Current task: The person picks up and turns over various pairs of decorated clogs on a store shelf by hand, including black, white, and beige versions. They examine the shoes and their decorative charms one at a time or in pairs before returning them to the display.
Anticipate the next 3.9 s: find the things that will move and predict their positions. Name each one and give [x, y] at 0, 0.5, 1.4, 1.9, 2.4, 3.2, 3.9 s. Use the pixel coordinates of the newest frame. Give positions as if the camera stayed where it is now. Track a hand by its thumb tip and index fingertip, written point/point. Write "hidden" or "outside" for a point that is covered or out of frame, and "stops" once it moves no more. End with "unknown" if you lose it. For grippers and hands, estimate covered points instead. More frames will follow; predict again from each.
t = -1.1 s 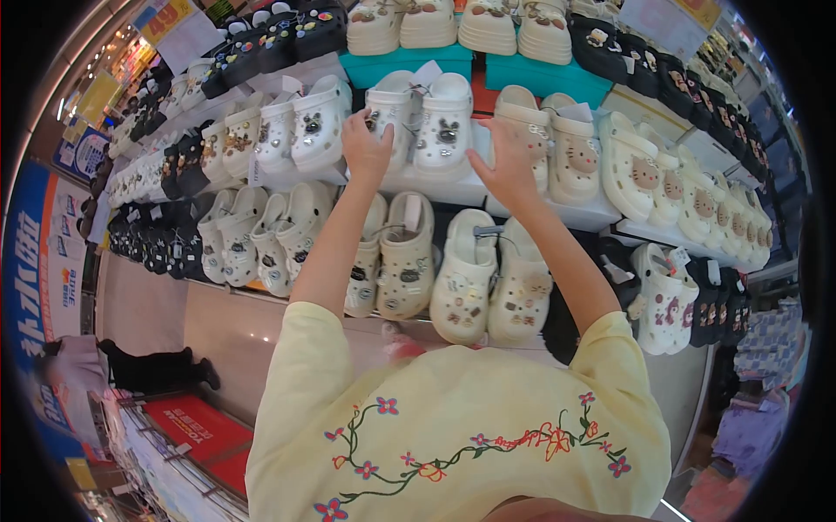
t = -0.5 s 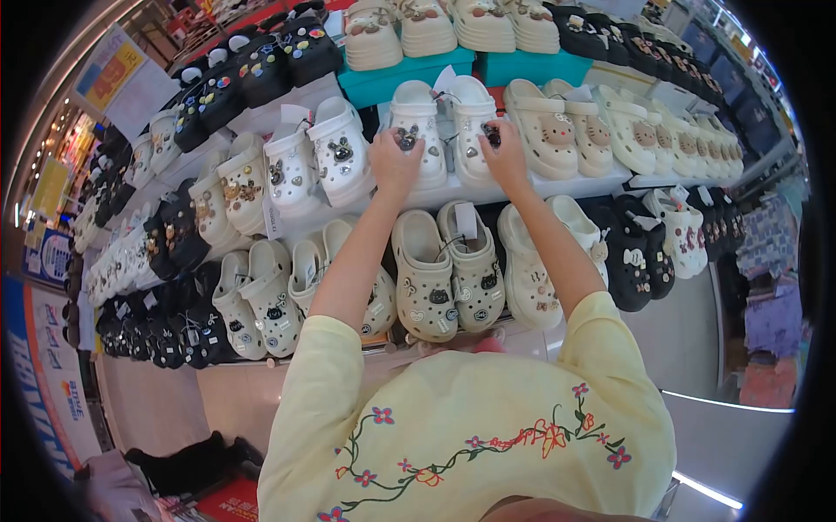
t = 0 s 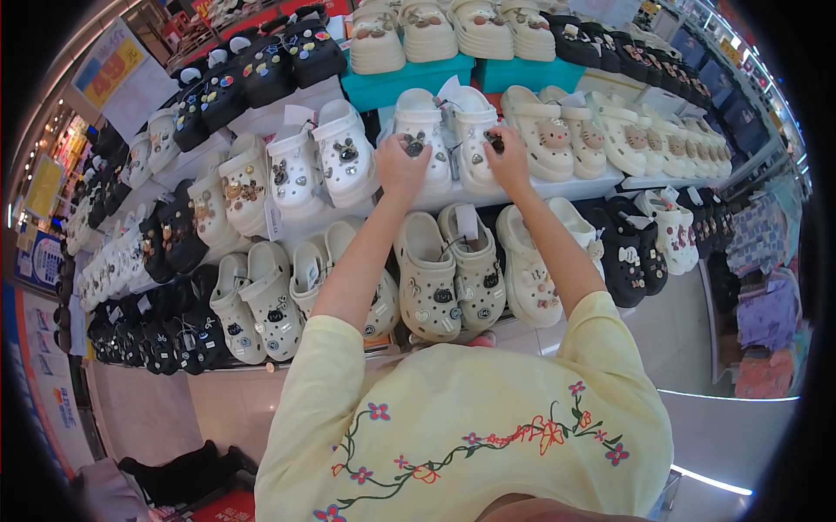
white clog with dark charms (second pair, one): [295, 170] [295, 170] [295, 170] [289, 169] [291, 175] [278, 178] [256, 182]
white clog with dark charms (second pair, other): [345, 153] [345, 153] [345, 153] [339, 153] [335, 161] [327, 160] [287, 168]
left hand: [429, 150]/[405, 140] [429, 150]/[403, 138] [302, 203]/[274, 188] [294, 180]/[273, 164] [294, 182]/[278, 167] [275, 201]/[266, 184] [212, 213]/[193, 183]
right hand: [486, 145]/[493, 133] [485, 145]/[492, 133] [340, 186]/[348, 145] [338, 159]/[347, 138] [342, 164]/[348, 142] [340, 162]/[345, 141] [271, 191]/[272, 164]

